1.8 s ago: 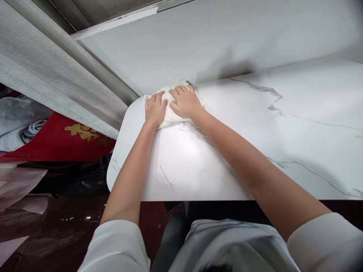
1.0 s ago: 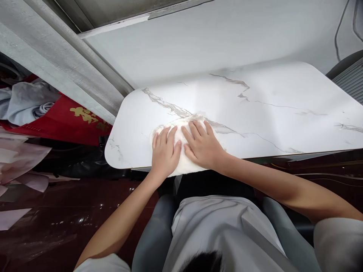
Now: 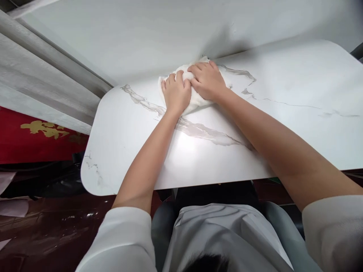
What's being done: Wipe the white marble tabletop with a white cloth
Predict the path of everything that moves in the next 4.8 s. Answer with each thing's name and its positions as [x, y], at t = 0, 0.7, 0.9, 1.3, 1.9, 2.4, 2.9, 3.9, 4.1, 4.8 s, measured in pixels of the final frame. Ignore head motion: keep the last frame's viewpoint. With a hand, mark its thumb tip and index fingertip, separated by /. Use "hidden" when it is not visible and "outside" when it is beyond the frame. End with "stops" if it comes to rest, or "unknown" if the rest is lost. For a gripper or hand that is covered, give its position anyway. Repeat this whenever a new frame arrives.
white cloth: [188, 85] [193, 77] [199, 83] [216, 115] [245, 144] [241, 83] [238, 67] [271, 130] [296, 153] [322, 108]
left hand: [186, 80]/[186, 72] [189, 69]/[187, 60] [194, 80]/[191, 70] [211, 110]/[208, 97] [241, 135]/[236, 117] [236, 76]/[235, 66] [234, 58]/[234, 49] [271, 123]/[265, 105] [294, 145]/[288, 122] [318, 100]/[321, 87]
right hand: [194, 78]/[189, 73] [195, 65]/[193, 60] [200, 75]/[196, 66] [218, 109]/[214, 94] [248, 136]/[240, 115] [243, 73]/[239, 66] [240, 57]/[237, 51] [277, 124]/[270, 103] [302, 149]/[294, 120] [327, 100]/[320, 81]

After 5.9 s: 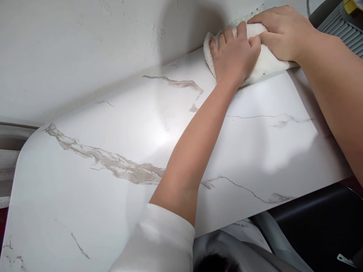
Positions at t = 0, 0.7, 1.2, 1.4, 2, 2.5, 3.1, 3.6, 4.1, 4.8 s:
white cloth: [254, 51] [296, 104] [283, 176] [276, 175] [226, 112] [206, 76] [197, 67] [198, 91] [205, 170] [185, 146]
left hand: [247, 41]/[244, 28] [292, 97]/[291, 83] [286, 173]/[274, 141] [276, 173]/[265, 141] [220, 105]/[219, 88] [205, 65]/[204, 54] [200, 52]/[197, 45] [195, 84]/[194, 69] [197, 165]/[191, 141] [175, 142]/[173, 123]
right hand: [260, 32]/[248, 24] [305, 97]/[300, 72] [296, 182]/[288, 139] [285, 178]/[275, 137] [228, 105]/[220, 88] [206, 67]/[204, 55] [197, 56]/[198, 45] [199, 86]/[196, 69] [202, 171]/[194, 140] [179, 142]/[172, 120]

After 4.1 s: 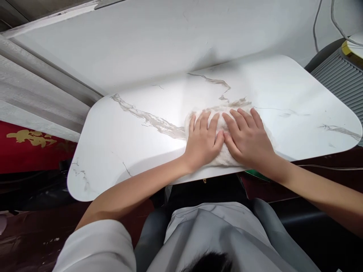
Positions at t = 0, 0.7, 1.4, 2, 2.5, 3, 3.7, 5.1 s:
white cloth: [226, 136] [212, 121] [199, 81] [199, 85] [199, 118] [188, 154] [170, 103] [169, 103]
left hand: [221, 131]/[218, 116] [206, 116]/[206, 103] [193, 74]/[198, 68] [195, 75]/[196, 70] [192, 114]/[193, 104] [182, 151]/[184, 140] [164, 93]/[167, 94] [160, 99]/[163, 94]
right hand: [225, 133]/[222, 114] [210, 115]/[206, 102] [199, 73]/[198, 68] [199, 76]/[197, 69] [197, 115]/[196, 101] [187, 154]/[183, 134] [165, 97]/[164, 91] [165, 101]/[164, 90]

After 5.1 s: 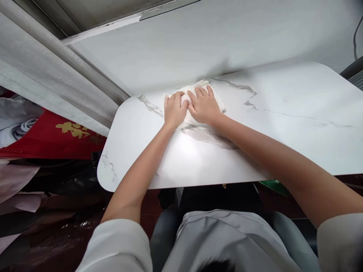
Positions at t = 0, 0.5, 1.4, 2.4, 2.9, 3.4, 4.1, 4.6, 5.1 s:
white cloth: [192, 105] [191, 155] [164, 117] [161, 94] [157, 109] [148, 152] [128, 162] [134, 128] [139, 107]
left hand: [184, 101]/[187, 96] [184, 152]/[185, 138] [158, 110]/[160, 108] [155, 88]/[158, 86] [153, 105]/[154, 100] [140, 147]/[142, 135] [117, 161]/[119, 150] [126, 124]/[126, 117] [133, 104]/[133, 98]
right hand: [189, 102]/[188, 92] [188, 155]/[184, 136] [160, 114]/[159, 109] [154, 89]/[158, 84] [153, 107]/[155, 98] [139, 151]/[142, 134] [116, 168]/[119, 149] [127, 127]/[128, 117] [128, 101]/[134, 98]

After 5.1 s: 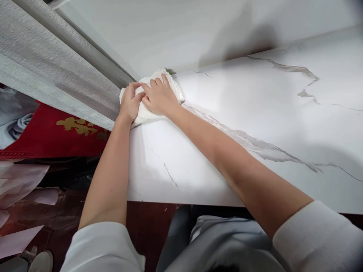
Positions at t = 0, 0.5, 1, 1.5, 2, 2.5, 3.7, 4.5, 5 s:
white cloth: [150, 97] [151, 88] [151, 88] [139, 110] [136, 149] [153, 176] [163, 95] [165, 85] [176, 101]
left hand: [143, 94]/[143, 86] [143, 84]/[142, 76] [142, 85]/[141, 78] [128, 106]/[130, 98] [127, 146]/[128, 133] [141, 175]/[142, 156] [154, 89]/[153, 83] [155, 79]/[154, 73] [167, 98]/[168, 88]
right hand: [139, 90]/[144, 86] [140, 75]/[144, 79] [138, 79]/[144, 77] [130, 110]/[131, 98] [127, 153]/[129, 133] [144, 185]/[142, 160] [154, 88]/[156, 85] [155, 75]/[159, 74] [174, 100]/[169, 91]

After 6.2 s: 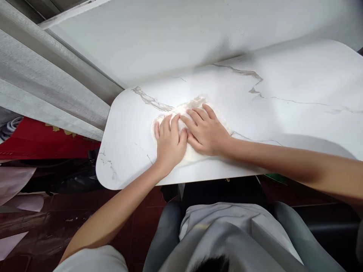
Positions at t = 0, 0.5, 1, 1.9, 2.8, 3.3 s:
white cloth: [189, 131] [186, 90] [184, 79] [198, 113] [230, 142] [228, 94]
left hand: [181, 129]/[182, 116] [181, 84]/[181, 80] [176, 73]/[179, 69] [191, 109]/[193, 99] [228, 139]/[226, 121] [222, 90]/[225, 82]
right hand: [186, 131]/[181, 119] [183, 86]/[179, 82] [182, 73]/[178, 71] [199, 110]/[194, 101] [233, 140]/[222, 122] [226, 90]/[222, 83]

